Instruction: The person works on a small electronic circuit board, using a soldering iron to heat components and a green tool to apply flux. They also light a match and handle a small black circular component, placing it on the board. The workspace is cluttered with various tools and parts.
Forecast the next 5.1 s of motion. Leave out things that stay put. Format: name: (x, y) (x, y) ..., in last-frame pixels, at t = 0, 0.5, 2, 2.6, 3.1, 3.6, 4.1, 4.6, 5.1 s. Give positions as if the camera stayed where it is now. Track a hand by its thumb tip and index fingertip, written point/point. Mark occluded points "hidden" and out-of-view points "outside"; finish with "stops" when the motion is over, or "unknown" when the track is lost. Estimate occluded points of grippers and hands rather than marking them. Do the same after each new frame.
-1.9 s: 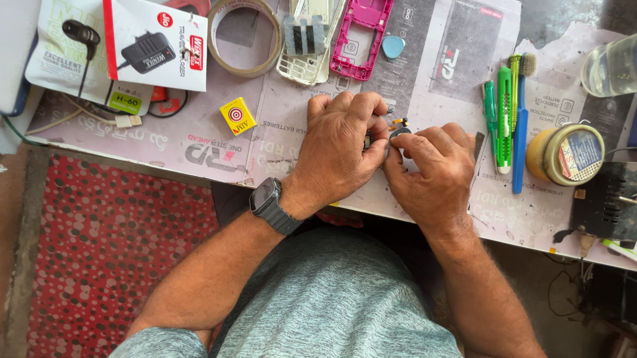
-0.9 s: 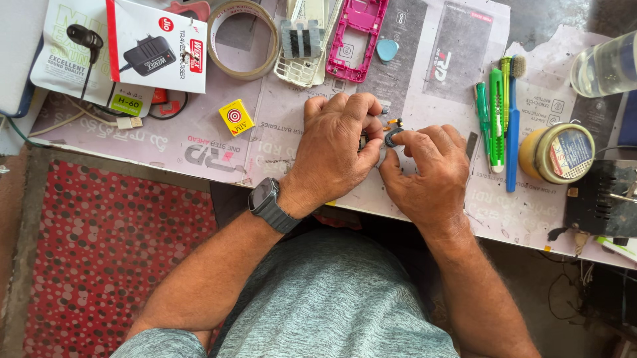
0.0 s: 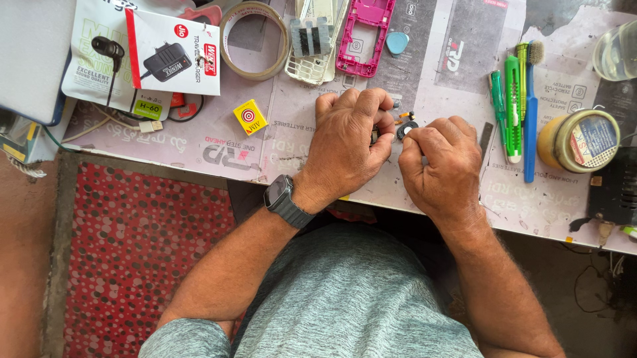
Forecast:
jar of orange flux paste: (573, 142) (573, 142) (573, 142) (573, 142) (573, 142) (554, 151) (530, 139) (526, 141) (583, 112)
round flux jar lid: (588, 141) (588, 141) (588, 141) (588, 141) (588, 141) (566, 147) (547, 134) (568, 123) (614, 46)
left hand: (391, 131)/(389, 104) (391, 135)/(393, 106) (391, 135)/(391, 105) (396, 130)/(396, 102) (425, 149)/(447, 122) (569, 199)/(617, 155) (563, 211)/(573, 129) (616, 175)/(564, 133) outside/(622, 29)
right hand: (410, 136)/(408, 138) (400, 140)/(401, 137) (400, 140)/(400, 139) (413, 186)/(423, 187) (556, 186)/(613, 123) (552, 195)/(606, 141) (524, 190)/(605, 114) (509, 189)/outside (561, 127)/outside

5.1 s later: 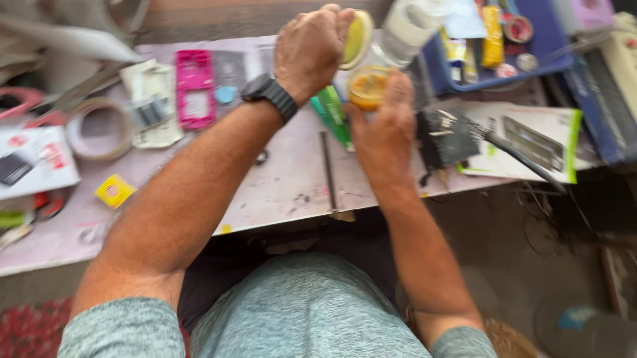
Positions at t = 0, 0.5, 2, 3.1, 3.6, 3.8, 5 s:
round flux jar lid: (355, 40) (346, 55) stops
green tester screwdriver: (322, 115) (322, 115) (345, 115) (429, 85) (427, 82) (436, 89) (422, 107)
black soldering iron: (520, 157) (540, 161) hidden (494, 152) stops
left hand: (350, 8)/(338, 28) (344, 31)/(329, 41) (197, 196)/(188, 178) (204, 184)/(193, 174) (204, 184)/(191, 175) (204, 184)/(192, 174) (264, 178)/(255, 163)
right hand: (346, 101)/(390, 66) (550, 171)/(565, 168) (323, 130)/(323, 120) (409, 78)/(428, 65) (406, 76)/(424, 63) (416, 83)/(436, 66) (409, 104)/(431, 96)

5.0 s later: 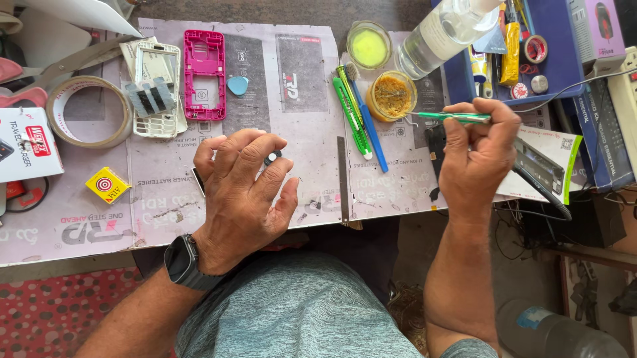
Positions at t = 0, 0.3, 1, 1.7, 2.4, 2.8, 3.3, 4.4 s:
green tester screwdriver: (448, 116) (446, 116) (416, 148) (317, 186) stops
left hand: (295, 179)/(290, 163) (294, 179)/(290, 164) (245, 183)/(238, 164) (256, 188)/(249, 180) (258, 184)/(256, 178) stops
right hand: (448, 116)/(474, 112) (445, 115)/(470, 111) (422, 150)/(447, 137) (322, 192)/(344, 179) stops

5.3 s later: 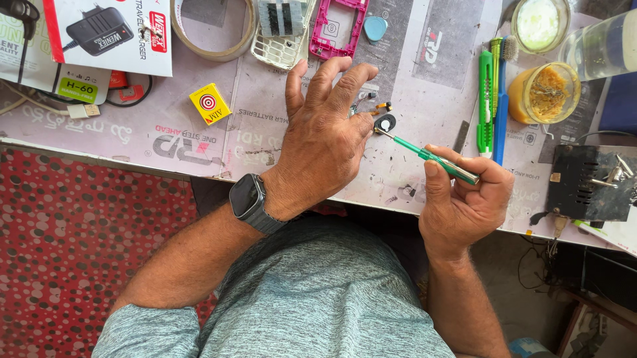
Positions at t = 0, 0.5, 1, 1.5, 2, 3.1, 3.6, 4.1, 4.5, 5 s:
green tester screwdriver: (430, 156) (430, 159) (431, 161) (430, 158) (433, 162) (511, 172) (484, 159) (474, 154) stops
black soldering iron: hidden hidden hidden hidden hidden outside outside outside outside (527, 229)
left hand: (371, 129)/(363, 132) (370, 129)/(364, 130) (371, 129)/(365, 131) (370, 129)/(367, 128) (372, 128)/(367, 127) (377, 128)/(382, 110) (376, 120)/(381, 106) (366, 115)/(369, 107) (385, 113)/(382, 102) (380, 111)/(380, 98)
right hand: (435, 164)/(466, 161) (435, 165)/(467, 164) (435, 167)/(467, 166) (435, 165)/(467, 164) (438, 168)/(470, 167) (516, 183)/(527, 191) (492, 167)/(510, 173) outside outside (561, 262)/(543, 243)

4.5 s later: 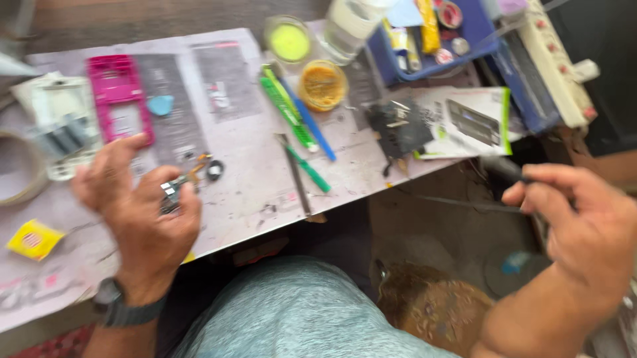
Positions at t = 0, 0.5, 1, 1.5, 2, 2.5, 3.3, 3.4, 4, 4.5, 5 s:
jar of orange flux paste: (322, 86) (322, 86) (322, 86) (322, 86) (322, 86) (322, 86) (322, 86) (322, 86) (293, 167) (244, 226) (266, 237)
black soldering iron: (508, 172) (363, 201) (333, 228) (297, 235) (307, 189) (308, 189) (391, 198) (396, 196) (402, 199) (352, 201) (311, 190)
left hand: (190, 188)/(179, 183) (179, 191)/(168, 183) (167, 196)/(159, 190) (165, 194)/(162, 193) (84, 222)/(64, 227) (54, 233)/(41, 235) (345, 120)/(302, 55) (353, 120)/(314, 45) (295, 199)/(291, 131) (250, 261)/(225, 196) (263, 274)/(255, 205)
right hand: (529, 191)/(527, 179) (388, 212)/(370, 206) (344, 317)/(330, 235) (284, 276)/(295, 254) (335, 199)/(310, 181) (332, 203)/(304, 183) (402, 217)/(407, 196) (407, 217)/(413, 196) (432, 214)/(416, 197) (368, 214)/(357, 198) (281, 211)/(300, 186)

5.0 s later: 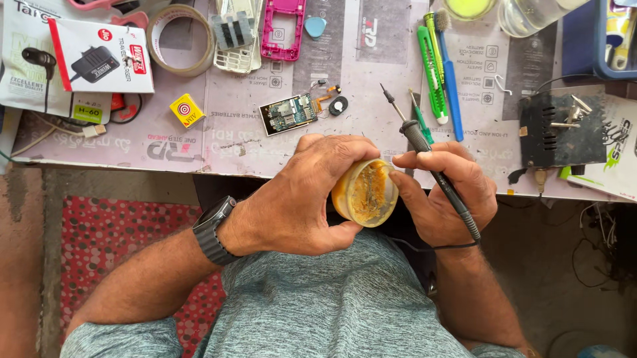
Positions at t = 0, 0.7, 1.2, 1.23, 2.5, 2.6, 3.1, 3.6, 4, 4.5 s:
jar of orange flux paste: (366, 193) (363, 194) (349, 182) (349, 182) (352, 187) stops
black soldering iron: (432, 166) (453, 159) (463, 191) (463, 191) (452, 186) stops
left hand: (351, 225)/(374, 155) (348, 227)/(373, 153) (336, 215)/(357, 140) (336, 216)/(358, 140) (337, 221)/(364, 142) stops
right hand: (391, 174)/(426, 155) (443, 174)/(453, 149) (495, 210)/(475, 197) (495, 210)/(475, 197) (482, 206)/(467, 194) stops

